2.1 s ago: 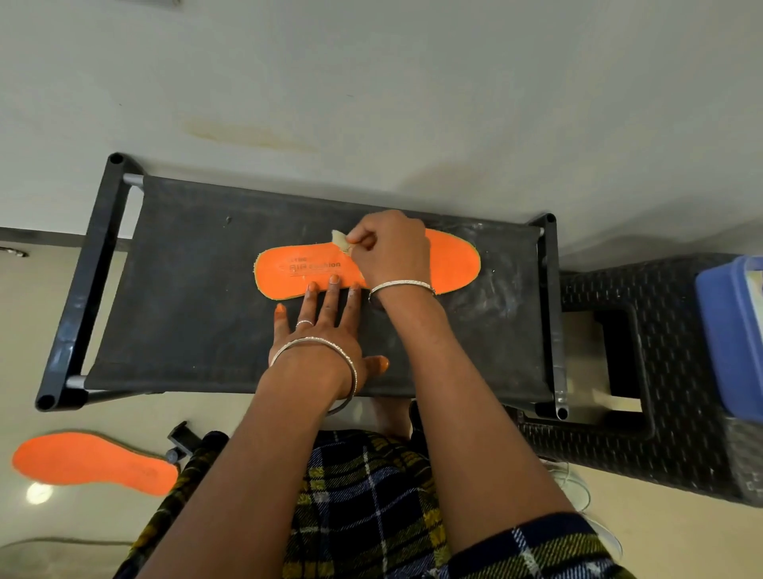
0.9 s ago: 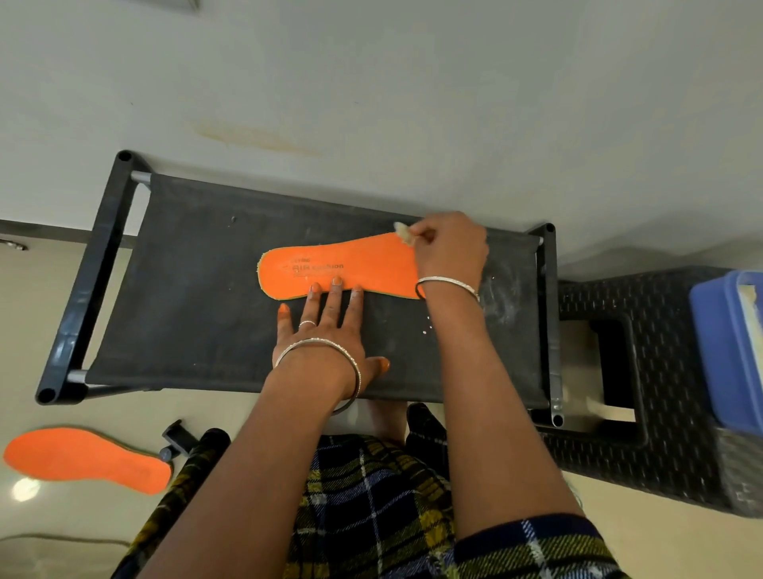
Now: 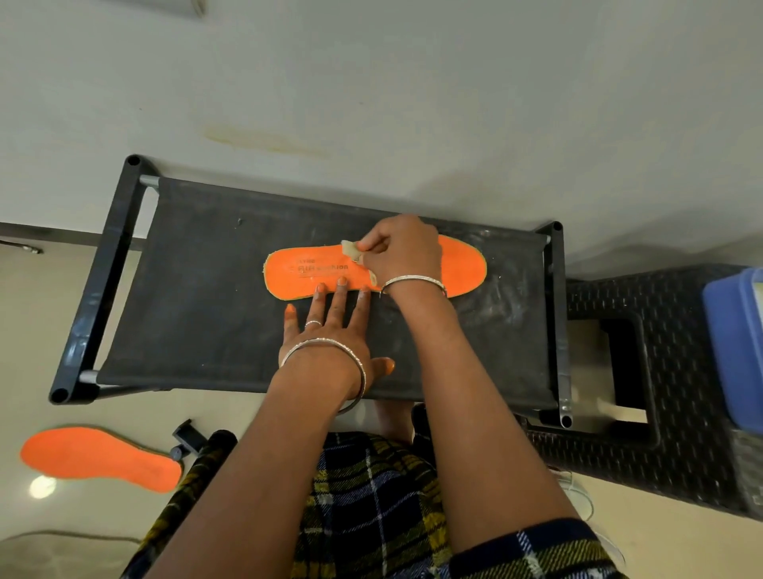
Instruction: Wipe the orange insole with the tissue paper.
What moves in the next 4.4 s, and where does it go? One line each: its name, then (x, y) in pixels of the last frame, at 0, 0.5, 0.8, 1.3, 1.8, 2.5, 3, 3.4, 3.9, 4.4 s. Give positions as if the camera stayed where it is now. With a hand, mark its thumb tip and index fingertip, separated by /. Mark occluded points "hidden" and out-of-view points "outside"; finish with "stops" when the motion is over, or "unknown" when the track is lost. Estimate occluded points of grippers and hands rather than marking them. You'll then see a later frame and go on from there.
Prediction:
crumpled tissue paper: (353, 252) (347, 271) (375, 271) (354, 275) (349, 262) (404, 231) (372, 235) (399, 228) (436, 233) (405, 237)
left hand: (389, 356)/(364, 283) (379, 363)/(349, 287) (379, 362)/(347, 288) (378, 362)/(346, 288) (378, 361)/(349, 286) (379, 357)/(351, 283) (383, 357)/(357, 282) stops
right hand: (361, 252)/(356, 249) (363, 267)/(358, 268) (382, 264)/(386, 256) (365, 269)/(369, 262) (353, 263)/(355, 259) (401, 225)/(409, 235) (380, 240)/(377, 240) (414, 232)/(407, 227) (458, 237)/(450, 231) (406, 232)/(413, 238)

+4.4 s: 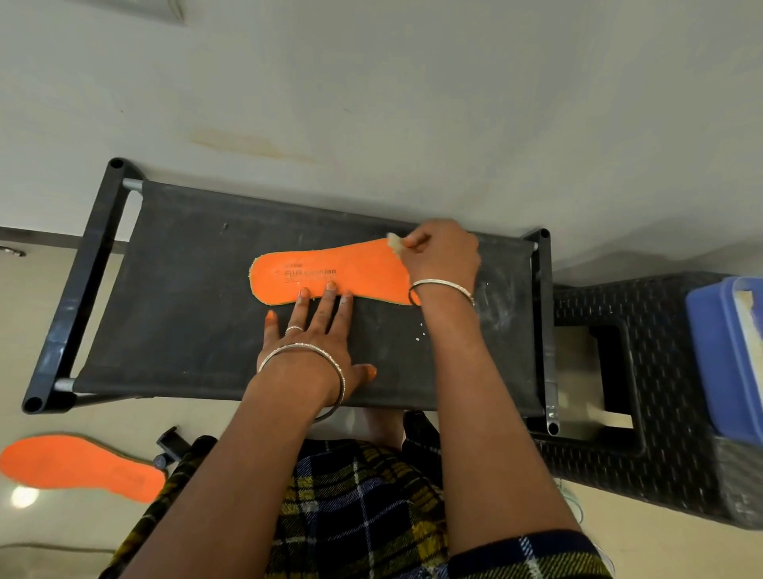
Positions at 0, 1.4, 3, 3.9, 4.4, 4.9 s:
orange insole: (359, 271) (361, 269) (361, 271) (373, 283) (350, 281) (341, 301)
crumpled tissue paper: (395, 242) (418, 238) (400, 239) (478, 225) (484, 246) (483, 282)
left hand: (372, 362)/(347, 287) (372, 359)/(350, 285) (371, 357)/(348, 284) (328, 290)/(317, 268) (313, 319)/(307, 320) (391, 333)/(383, 326)
right hand: (395, 237)/(402, 244) (430, 240)/(428, 240) (395, 229)/(397, 239) (471, 232)/(485, 227) (482, 249)/(493, 245) (480, 286)/(490, 279)

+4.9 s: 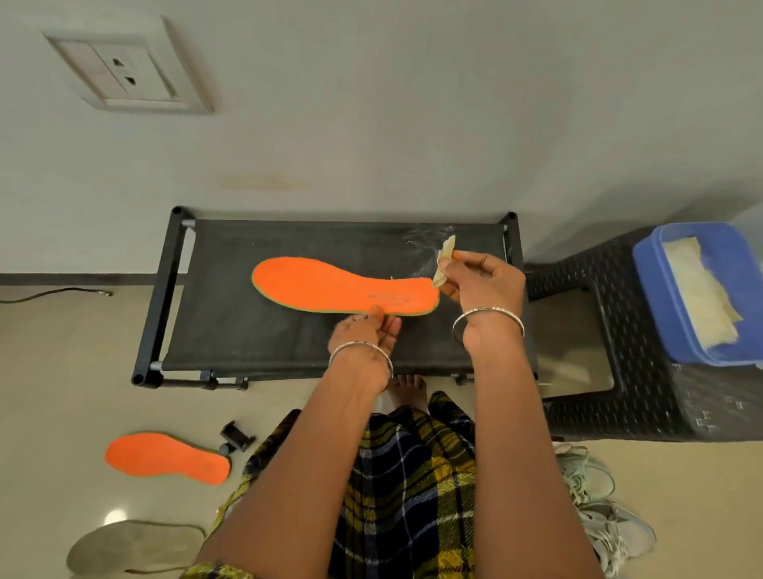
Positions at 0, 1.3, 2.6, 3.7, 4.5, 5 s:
orange insole: (342, 290) (361, 292) stops
crumpled tissue paper: (445, 259) (418, 264) (437, 253) (390, 266) (418, 254) (366, 290)
left hand: (383, 310)/(379, 307) (407, 346)/(380, 288) (412, 351)/(388, 287) (411, 351)/(390, 290) (411, 349)/(391, 289) (403, 362)/(387, 299)
right hand: (442, 262)/(451, 256) (411, 261)/(423, 268) (435, 253)/(442, 256) (388, 264)/(398, 266) (421, 256)/(423, 254) (370, 289)/(373, 285)

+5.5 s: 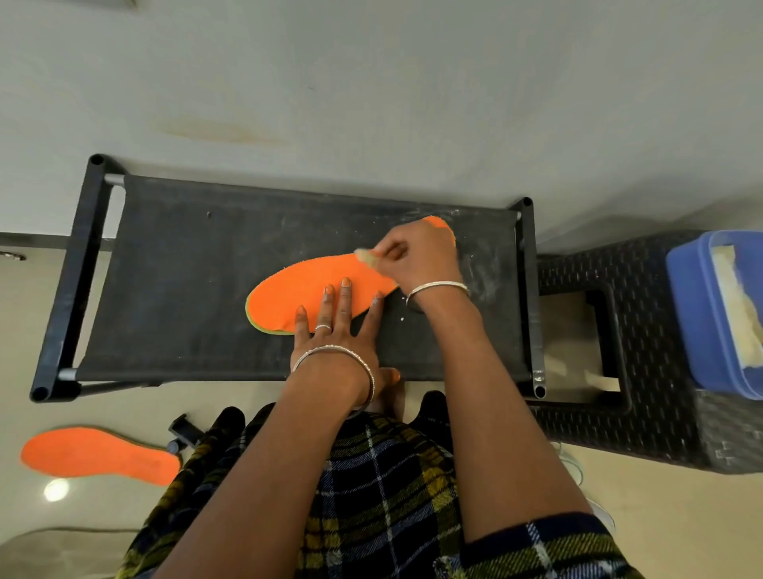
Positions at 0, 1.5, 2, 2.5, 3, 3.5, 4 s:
crumpled tissue paper: (366, 257) (388, 244) (367, 258) (364, 258) (375, 248) (383, 240) (405, 232)
left hand: (394, 366)/(377, 289) (400, 355)/(380, 282) (400, 351)/(382, 281) stops
right hand: (366, 256)/(374, 256) (397, 250)/(393, 245) (377, 259)/(376, 255) (376, 265)/(372, 260) (377, 249)/(382, 249) (385, 240)/(390, 244) (413, 232)/(412, 232)

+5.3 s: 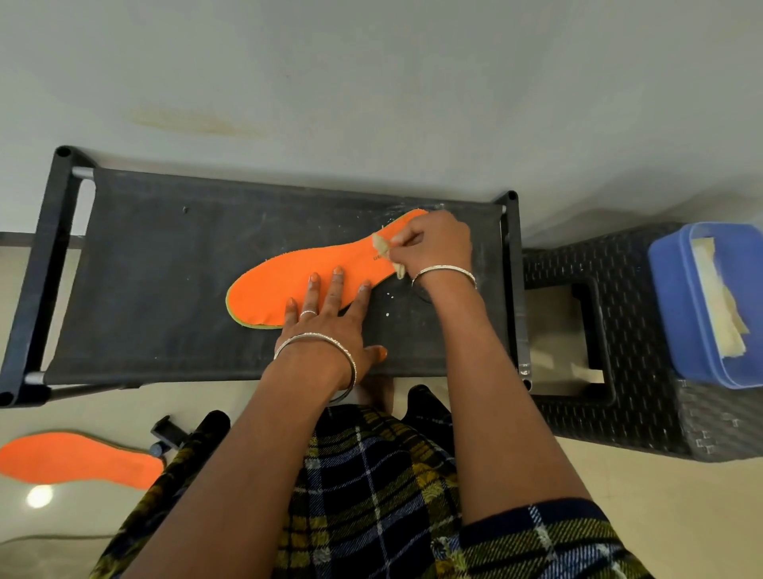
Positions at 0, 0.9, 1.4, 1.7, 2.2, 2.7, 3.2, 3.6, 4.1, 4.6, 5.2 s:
orange insole: (327, 272) (304, 259) stops
crumpled tissue paper: (384, 248) (350, 242) (350, 232) (394, 215) (406, 206) (383, 207) (390, 209) (360, 217) (331, 214) (373, 207) (356, 218)
left hand: (382, 346)/(366, 275) (378, 337)/(359, 270) (368, 332)/(350, 265) (360, 335)/(337, 261) (357, 337)/(341, 266) (357, 335)/(341, 264) (357, 334)/(341, 263) (358, 336)/(342, 265) (349, 347)/(334, 272) (349, 343)/(333, 272) (351, 338)/(337, 266)
right hand: (387, 249)/(389, 246) (357, 243)/(360, 241) (361, 232)/(356, 230) (403, 220)/(400, 216) (418, 216)/(412, 210) (404, 216)/(392, 205) (405, 217)/(396, 210) (364, 218)/(366, 218) (350, 218)/(341, 216) (392, 209)/(382, 202) (374, 225)/(361, 217)

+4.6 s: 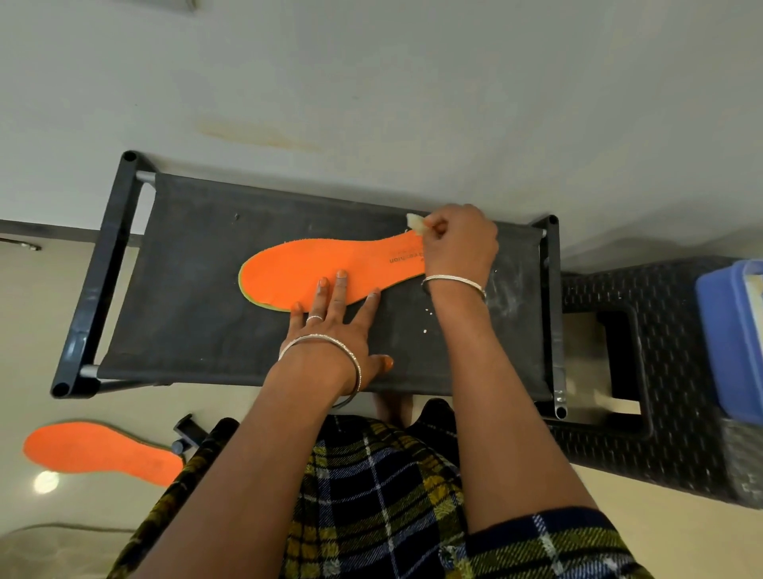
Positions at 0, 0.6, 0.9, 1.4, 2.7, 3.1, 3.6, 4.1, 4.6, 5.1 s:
crumpled tissue paper: (416, 223) (399, 234) (393, 233) (425, 229) (441, 234) (442, 250) (404, 263) (419, 259) (418, 256) (408, 238)
left hand: (387, 357)/(374, 285) (389, 351)/(378, 279) (390, 349)/(379, 279) (391, 348)/(379, 276) (395, 347)/(378, 275) (397, 345)/(379, 275) (396, 345)/(380, 275) (395, 346)/(379, 277) (394, 347)/(378, 278) (391, 351)/(376, 279)
right hand: (435, 226)/(425, 219) (417, 241)/(404, 232) (400, 237)/(397, 235) (422, 225)/(429, 231) (448, 237)/(446, 235) (442, 245)/(447, 246) (412, 270)/(411, 260) (422, 261)/(425, 255) (412, 253)/(422, 255) (403, 234)/(415, 242)

